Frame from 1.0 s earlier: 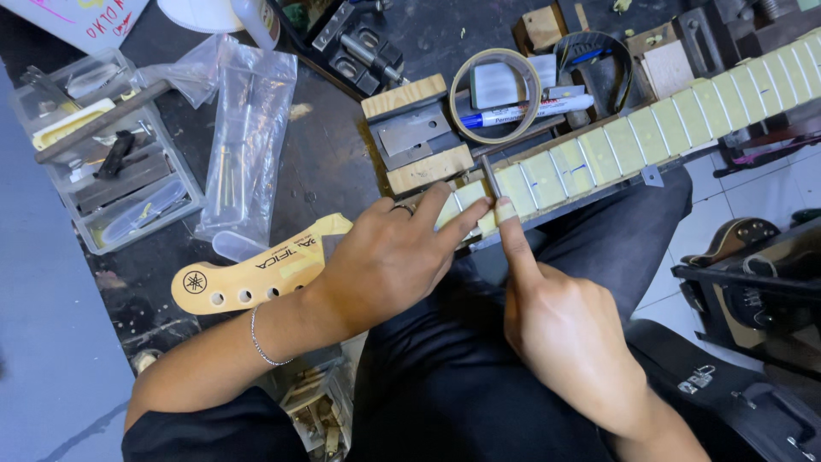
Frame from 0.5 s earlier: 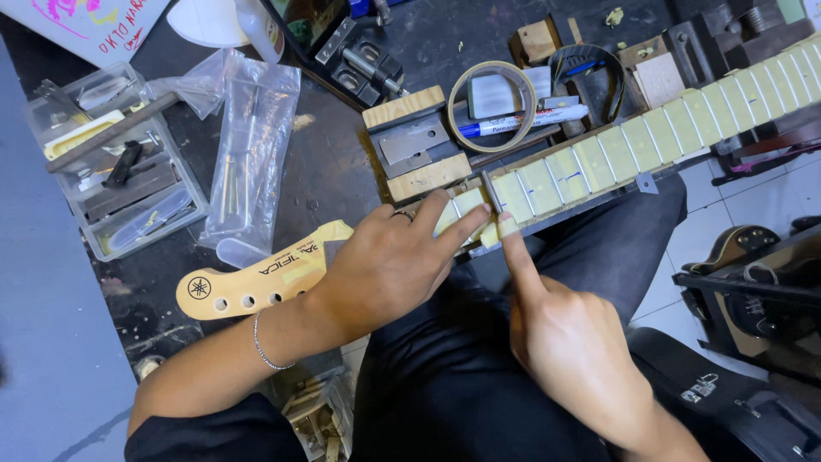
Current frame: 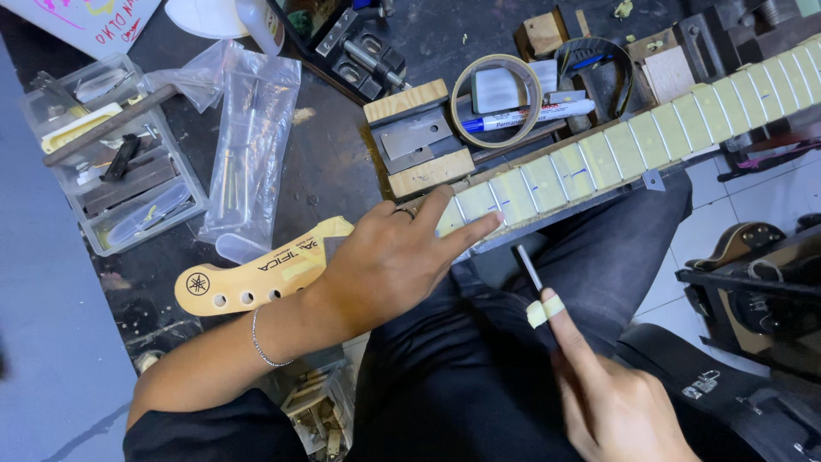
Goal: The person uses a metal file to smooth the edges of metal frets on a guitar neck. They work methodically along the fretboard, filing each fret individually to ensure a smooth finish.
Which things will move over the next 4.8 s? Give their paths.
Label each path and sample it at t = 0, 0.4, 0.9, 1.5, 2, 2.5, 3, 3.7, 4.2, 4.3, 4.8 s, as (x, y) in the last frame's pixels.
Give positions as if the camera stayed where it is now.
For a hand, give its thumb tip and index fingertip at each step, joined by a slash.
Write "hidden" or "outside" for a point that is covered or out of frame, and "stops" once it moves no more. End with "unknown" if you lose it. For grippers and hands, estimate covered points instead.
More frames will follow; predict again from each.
metal fret file with taped handle: (532, 275) (521, 252) (501, 213) (512, 244) (512, 217) (491, 190) (496, 191) (511, 239) (517, 213) (511, 226) (501, 212)
left hand: (448, 246)/(494, 211) (447, 241)/(504, 231) (446, 238)/(496, 225) (447, 238)/(495, 229) (451, 239)/(498, 225) (456, 243)/(484, 219) (454, 243)/(495, 213) stops
right hand: (556, 381)/(552, 304) (540, 338)/(542, 275) (523, 307)/(520, 237) (534, 337)/(529, 266) (531, 308)/(533, 237) (518, 292)/(508, 211) (522, 291)/(513, 214) (534, 333)/(529, 264) (533, 303)/(539, 231) (532, 317)/(534, 244) (529, 315)/(518, 235)

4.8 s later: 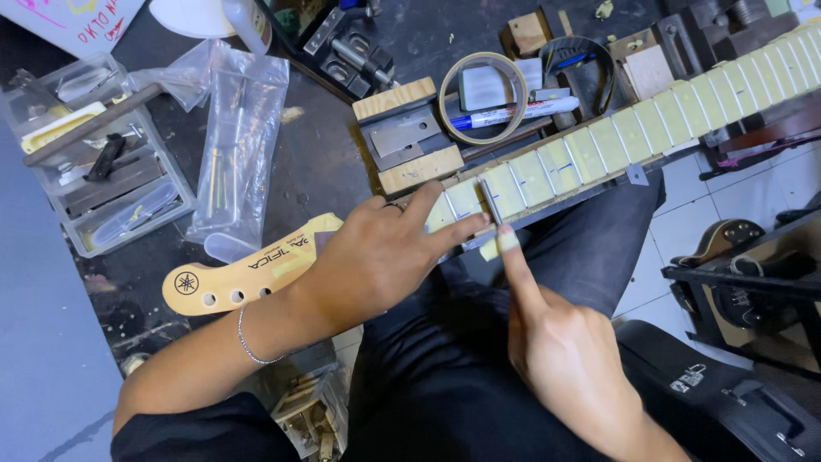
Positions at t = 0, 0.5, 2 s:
right hand: (523, 309)/(510, 230) (529, 329)/(519, 246) (523, 320)/(511, 235)

